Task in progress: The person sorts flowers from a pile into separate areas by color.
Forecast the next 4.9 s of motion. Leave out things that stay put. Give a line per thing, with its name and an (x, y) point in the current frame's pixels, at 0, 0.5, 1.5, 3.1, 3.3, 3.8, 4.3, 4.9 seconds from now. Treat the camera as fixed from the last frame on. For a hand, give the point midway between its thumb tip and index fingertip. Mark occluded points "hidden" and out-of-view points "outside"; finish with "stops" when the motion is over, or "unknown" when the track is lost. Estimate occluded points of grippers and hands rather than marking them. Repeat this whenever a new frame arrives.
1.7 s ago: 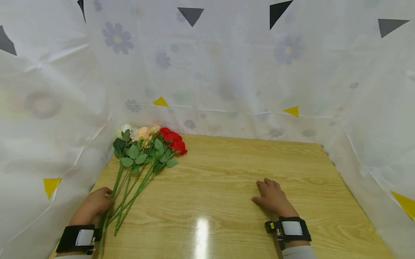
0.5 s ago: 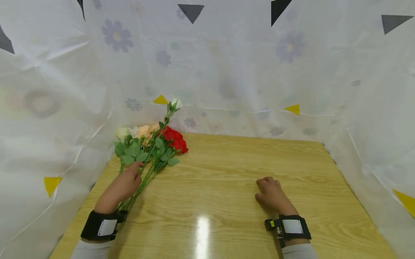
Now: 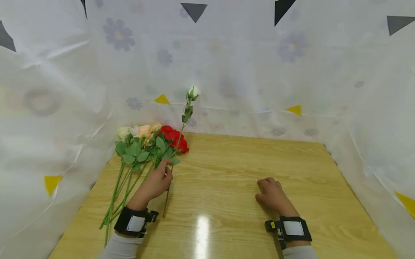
white rose with dark leaves: (179, 142) (212, 145) (236, 153) (328, 177) stops
red rose: hidden hidden hidden (159, 166) (159, 166) (160, 166) (164, 154) (183, 134)
left hand: (174, 168) (209, 175) (230, 189) (148, 181) (147, 182) (148, 184) (157, 171) (181, 158)
right hand: (258, 188) (247, 162) (237, 159) (335, 186) (334, 187) (332, 187) (335, 182) (312, 163)

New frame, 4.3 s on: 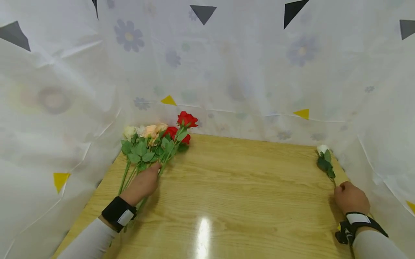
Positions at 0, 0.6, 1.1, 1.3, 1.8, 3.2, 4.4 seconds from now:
red rose: (169, 155) (189, 135) (209, 137) (216, 141) (227, 143) (259, 154) hidden
left hand: (162, 171) (186, 159) (205, 163) (213, 166) (224, 169) (206, 166) (138, 182)
right hand: (343, 188) (319, 168) (285, 158) (264, 156) (234, 155) (262, 161) unknown

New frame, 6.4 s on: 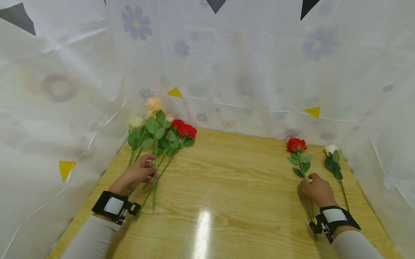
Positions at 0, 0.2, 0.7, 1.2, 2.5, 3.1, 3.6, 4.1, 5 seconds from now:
peach rose: (156, 147) (161, 147) (176, 139) (211, 145) (239, 151) (251, 153) (276, 174) (280, 178) (279, 178)
left hand: (157, 162) (161, 161) (176, 155) (211, 160) (236, 174) (224, 168) (184, 161) (168, 163) (156, 187)
right hand: (308, 179) (308, 179) (306, 172) (282, 158) (239, 153) (252, 157) (279, 174) (282, 179) (281, 177)

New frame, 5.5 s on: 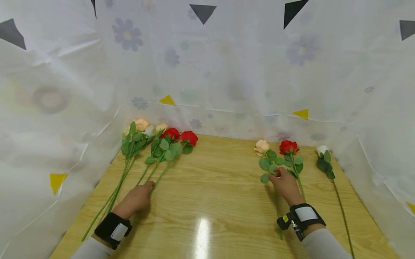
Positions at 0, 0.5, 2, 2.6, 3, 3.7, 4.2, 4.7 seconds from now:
red rose: (174, 162) (185, 154) (236, 145) (251, 149) (286, 161) (302, 178) stops
right hand: (272, 172) (264, 172) (234, 155) (252, 159) (289, 166) (306, 183) stops

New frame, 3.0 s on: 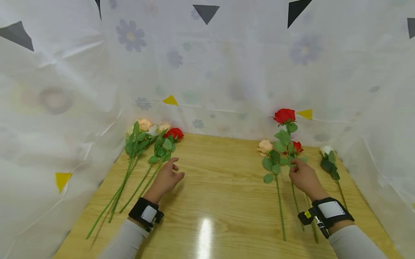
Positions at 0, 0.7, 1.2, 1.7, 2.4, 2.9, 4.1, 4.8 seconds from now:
red rose: (290, 161) (306, 179) stops
red rose: (160, 164) (160, 164) (160, 163) (161, 162) (171, 155) (191, 143) (235, 141) (254, 147)
left hand: (183, 165) (160, 170) (148, 181) (150, 177) (163, 177) (184, 169) (230, 173) (226, 175)
right hand: (292, 167) (310, 184) (311, 185) (311, 184) (313, 177) (292, 166) (235, 152) (256, 155)

